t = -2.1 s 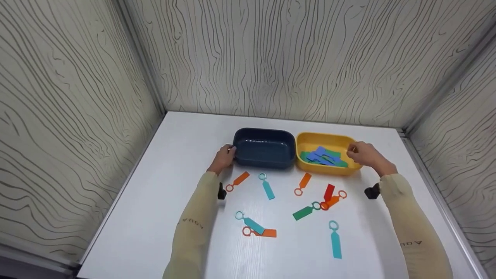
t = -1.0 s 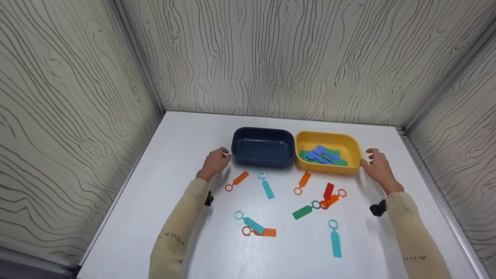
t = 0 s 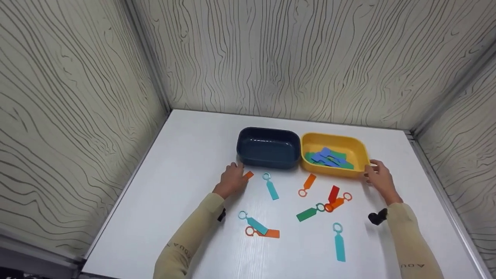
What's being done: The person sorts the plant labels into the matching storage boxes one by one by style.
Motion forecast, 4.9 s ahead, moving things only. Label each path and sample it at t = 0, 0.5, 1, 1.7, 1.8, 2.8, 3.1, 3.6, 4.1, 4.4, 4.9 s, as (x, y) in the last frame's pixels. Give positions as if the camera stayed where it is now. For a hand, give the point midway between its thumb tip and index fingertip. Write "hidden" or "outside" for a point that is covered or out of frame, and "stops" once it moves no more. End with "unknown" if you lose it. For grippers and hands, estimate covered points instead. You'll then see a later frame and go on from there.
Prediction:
orange plant label: (247, 177) (247, 176) (247, 177) (249, 176) (251, 176) (260, 150) (262, 147) (260, 158) stops
left hand: (251, 178) (249, 180) (249, 182) (253, 183) (254, 182) (262, 157) (264, 153) (265, 152) (273, 154) (277, 163) (280, 180)

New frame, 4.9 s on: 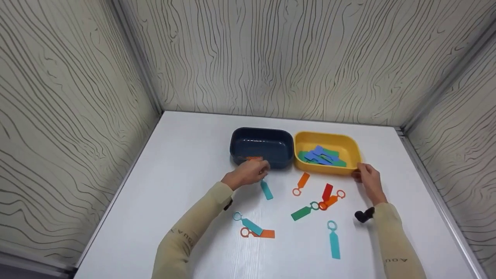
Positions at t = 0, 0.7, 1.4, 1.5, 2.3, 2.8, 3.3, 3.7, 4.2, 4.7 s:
turquoise plant label: (265, 188) (265, 188) (268, 194) (267, 193) (268, 193) (268, 180) (268, 163) (267, 151) (263, 158) (263, 158)
left hand: (274, 179) (276, 196) (273, 198) (273, 198) (272, 198) (272, 187) (272, 168) (271, 159) (270, 148) (270, 151)

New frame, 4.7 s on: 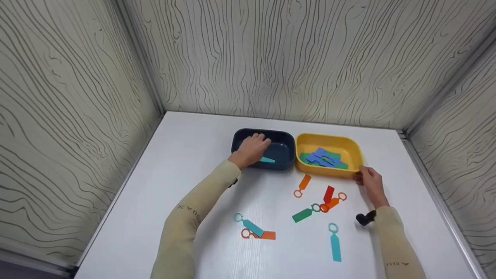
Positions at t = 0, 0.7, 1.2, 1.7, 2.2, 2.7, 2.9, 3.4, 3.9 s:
turquoise plant label: (251, 226) (251, 226) (251, 226) (251, 226) (260, 226) (260, 223) (263, 215) (264, 170) (261, 146)
left hand: (271, 153) (274, 179) (274, 210) (266, 228) (262, 231) (263, 225) (266, 220) (270, 176) (268, 148)

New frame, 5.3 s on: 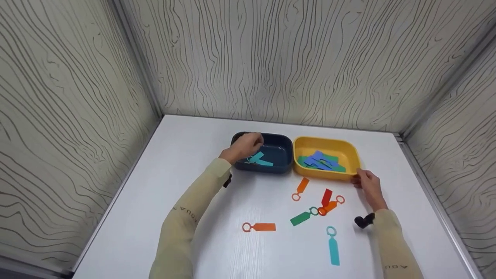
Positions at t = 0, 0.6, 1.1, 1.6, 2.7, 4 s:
orange plant label: (262, 227) (262, 227) (262, 227) (262, 227) (271, 228) (265, 170)
left hand: (268, 151) (273, 173) (273, 192) (277, 221) (275, 230) (268, 177)

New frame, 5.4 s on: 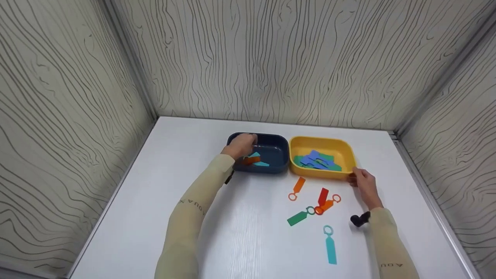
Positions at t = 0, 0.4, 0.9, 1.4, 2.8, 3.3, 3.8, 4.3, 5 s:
green plant label: (299, 217) (299, 217) (299, 217) (299, 217) (299, 217) (301, 217) (300, 216) (300, 216) (283, 189)
left hand: (260, 153) (262, 153) (269, 158) (281, 171) (307, 217) (305, 224) (300, 221) (301, 221) (283, 194)

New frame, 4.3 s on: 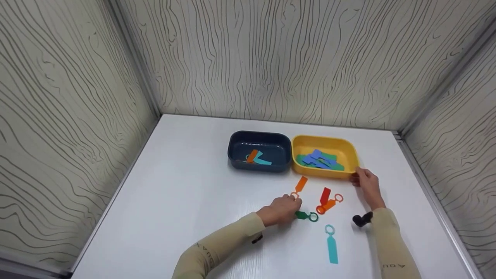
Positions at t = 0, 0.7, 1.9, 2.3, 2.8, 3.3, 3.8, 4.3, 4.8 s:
green plant label: (301, 215) (284, 187) (265, 152) (263, 149) (252, 153) stops
left hand: (303, 220) (285, 193) (266, 157) (263, 154) (263, 153) (276, 154) (291, 168) (312, 200) (325, 228)

